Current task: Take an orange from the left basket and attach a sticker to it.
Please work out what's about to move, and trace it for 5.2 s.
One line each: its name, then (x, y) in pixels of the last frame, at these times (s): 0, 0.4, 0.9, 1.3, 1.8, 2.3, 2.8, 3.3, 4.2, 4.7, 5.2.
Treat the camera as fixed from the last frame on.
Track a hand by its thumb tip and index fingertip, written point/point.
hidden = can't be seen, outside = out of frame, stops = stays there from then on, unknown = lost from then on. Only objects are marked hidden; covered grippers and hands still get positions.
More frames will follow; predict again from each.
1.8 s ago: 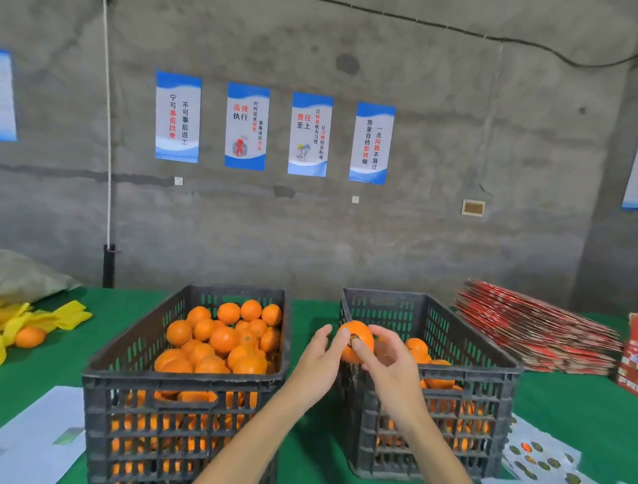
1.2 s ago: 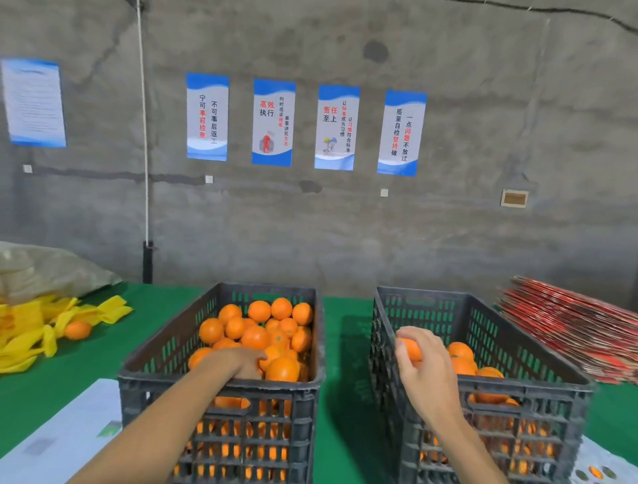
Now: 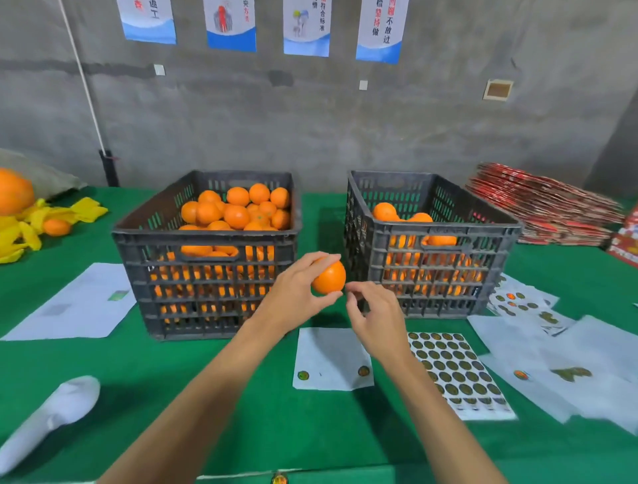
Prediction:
orange: (329, 276) (325, 346) (321, 342) (331, 297) (369, 224) (408, 200) (403, 204) (398, 208) stops
orange: hidden hidden hidden hidden hidden hidden hidden (294, 180) (298, 332) stops
left hand: (338, 294)/(337, 254) (342, 355)/(325, 325) (336, 343)/(316, 320) (344, 291)/(329, 278) (381, 216)/(372, 202) (296, 192)/(290, 179) (262, 237)/(264, 206) (303, 192)/(298, 161) (302, 327)/(297, 318) stops
right hand: (350, 296)/(347, 289) (358, 371)/(360, 376) (350, 338)/(346, 343) (349, 290)/(346, 287) (384, 221)/(379, 215) (404, 199)/(412, 187) (370, 194)/(371, 180) (338, 220)/(337, 204) (294, 378)/(301, 369) (296, 377)/(299, 372) (303, 366)/(306, 374)

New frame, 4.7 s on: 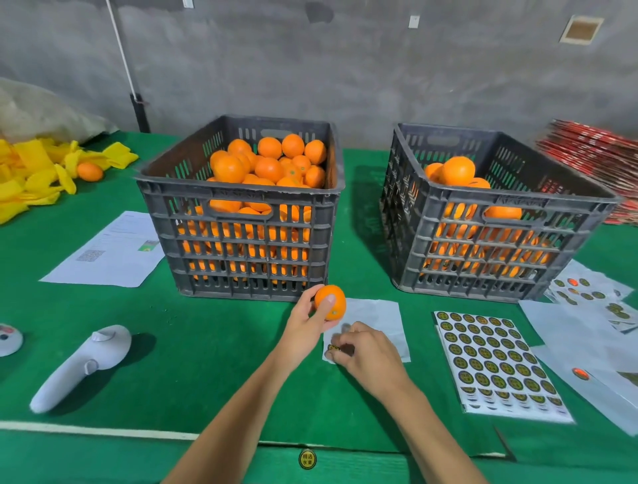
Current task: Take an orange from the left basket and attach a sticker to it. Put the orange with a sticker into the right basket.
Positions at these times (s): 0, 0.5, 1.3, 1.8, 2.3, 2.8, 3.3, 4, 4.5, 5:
orange: (330, 302) (329, 303) (360, 260) (446, 161) (457, 168) (469, 178) stops
orange: hidden hidden hidden hidden hidden hidden (327, 139) (351, 310) (356, 312) (486, 314)
nearly empty white backing sheet: (367, 328) (367, 328) (367, 328) (367, 328) (367, 328) (367, 328) (367, 328) (367, 328) (376, 335) (541, 323)
left hand: (335, 297)/(331, 287) (331, 299)/(328, 288) (362, 253)/(368, 247) (411, 161)/(412, 153) (283, 154)/(279, 148) (241, 176)/(248, 163) (341, 153)/(334, 115) (366, 318)/(357, 289) (369, 314)/(358, 290) (500, 324)/(490, 291)
right hand: (326, 350)/(330, 344) (335, 340)/(337, 347) (370, 283)/(377, 257) (438, 183)/(466, 148) (467, 156)/(469, 144) (411, 165)/(409, 158) (401, 185)/(395, 173) (394, 319)/(405, 319) (400, 319)/(421, 333) (581, 329)/(588, 355)

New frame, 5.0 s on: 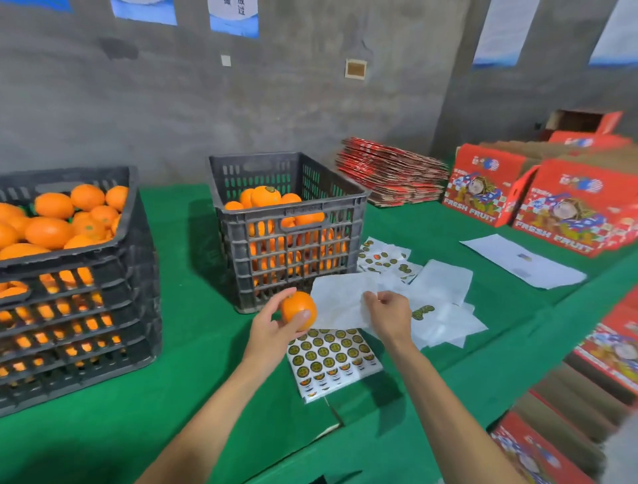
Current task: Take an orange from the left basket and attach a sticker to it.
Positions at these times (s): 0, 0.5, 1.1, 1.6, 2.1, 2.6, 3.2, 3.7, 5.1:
orange: (298, 310) (345, 315) (362, 323) (298, 315) (138, 349) (190, 335) (195, 342) (194, 342) (246, 182)
nearly empty white backing sheet: (347, 299) (396, 295) (389, 294) stops
white sheet with clustered stickers: (423, 314) (421, 315) (419, 317) (357, 298) (204, 357) (202, 373) (192, 372) stops
left hand: (309, 314)/(298, 289) (359, 320)/(350, 293) (378, 328)/(368, 302) (312, 317)/(297, 292) (144, 344)/(124, 323) (197, 334)/(184, 312) (200, 342)/(187, 321) (199, 342)/(185, 322) (73, 176)/(68, 164)
right hand: (369, 294)/(375, 312) (409, 311)/(414, 306) (415, 320)/(417, 326) (338, 309)/(337, 309) (182, 377)/(181, 376) (232, 333)/(238, 329) (228, 340)/(235, 339) (225, 327)/(224, 328) (247, 186)/(243, 165)

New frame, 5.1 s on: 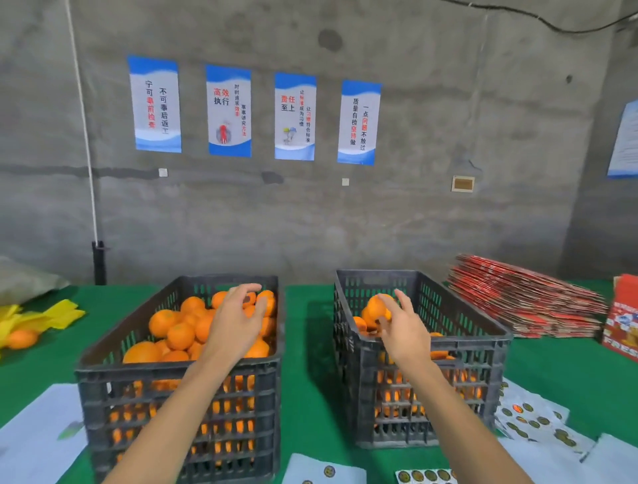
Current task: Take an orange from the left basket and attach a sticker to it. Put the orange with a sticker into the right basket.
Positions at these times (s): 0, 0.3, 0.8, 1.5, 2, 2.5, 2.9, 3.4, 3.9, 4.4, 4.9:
orange: (380, 308) (374, 312) (364, 319) (364, 319) (364, 319) (364, 319) (364, 319) (364, 319) hidden hidden hidden
orange: hidden hidden (220, 332) (306, 418) (301, 478) (294, 462) (328, 377) (390, 309) (370, 320) stops
left hand: (263, 299)/(261, 288) (215, 332)/(210, 313) (229, 341)/(228, 313) (316, 435)/(318, 399) outside/(306, 449) (313, 472)/(295, 431) (335, 391)/(322, 347) (306, 325)/(300, 306) (229, 344)/(218, 323) (212, 342)/(222, 315) (268, 298)/(256, 275)
right hand: (384, 316)/(382, 295) (354, 319)/(353, 312) (306, 353)/(301, 341) (323, 473)/(331, 463) (331, 465)/(329, 468) (309, 454)/(309, 450) (332, 372)/(323, 373) (379, 314)/(399, 293) (322, 321)/(337, 306) (298, 352)/(311, 331) (303, 336)/(307, 320)

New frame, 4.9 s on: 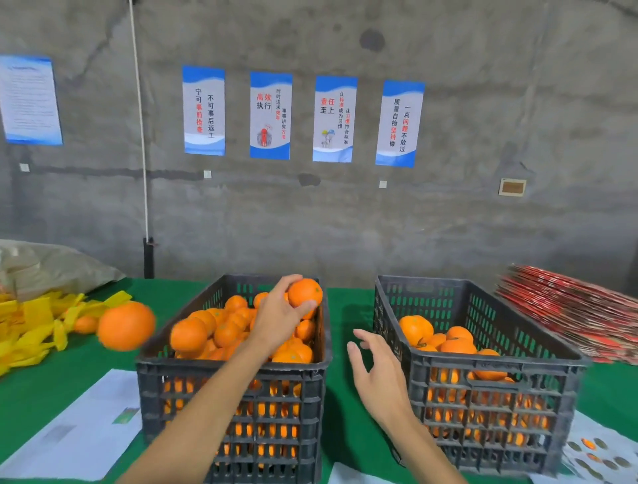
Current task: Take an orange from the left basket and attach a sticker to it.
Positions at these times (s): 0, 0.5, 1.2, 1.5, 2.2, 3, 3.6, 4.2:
orange: (305, 294) (378, 396) outside outside outside (377, 382) (441, 327) (445, 338)
left hand: (314, 302)/(302, 278) (394, 417)/(367, 368) outside/(321, 474) outside/(319, 474) (329, 476)/(325, 463) (381, 376)/(376, 358) (350, 320)/(350, 314) (273, 344)/(274, 314)
right hand: (351, 345)/(354, 328) (401, 378)/(391, 388) outside outside (370, 444)/(350, 459) (389, 379)/(380, 375) (434, 330)/(447, 309) (372, 335)/(370, 320)

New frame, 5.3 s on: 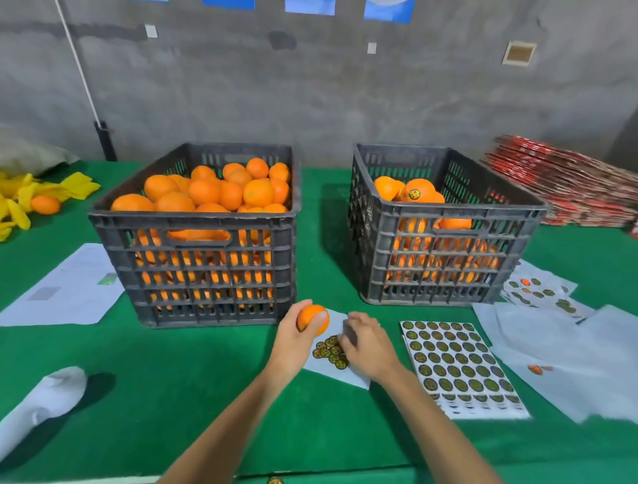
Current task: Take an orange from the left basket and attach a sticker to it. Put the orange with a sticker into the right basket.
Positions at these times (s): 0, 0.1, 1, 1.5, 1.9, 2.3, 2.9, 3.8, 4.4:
orange: (313, 319) (311, 323) (310, 324) (326, 361) (328, 362) (325, 361) (323, 361) (325, 363) (327, 366)
left hand: (324, 314)/(314, 302) (322, 315)/(313, 307) (316, 317)/(311, 307) (338, 339)/(344, 348) (342, 339)/(345, 351) (339, 334)/(332, 355) (340, 337)/(345, 329) (341, 335)/(335, 338) (344, 337)/(336, 338)
right hand: (340, 333)/(345, 324) (332, 342)/(341, 326) (347, 321)/(340, 324) (345, 330)/(340, 329) (347, 328)/(340, 329) (347, 326)/(341, 329) (350, 332)/(346, 337) (345, 331)/(343, 334) (351, 334)/(348, 338)

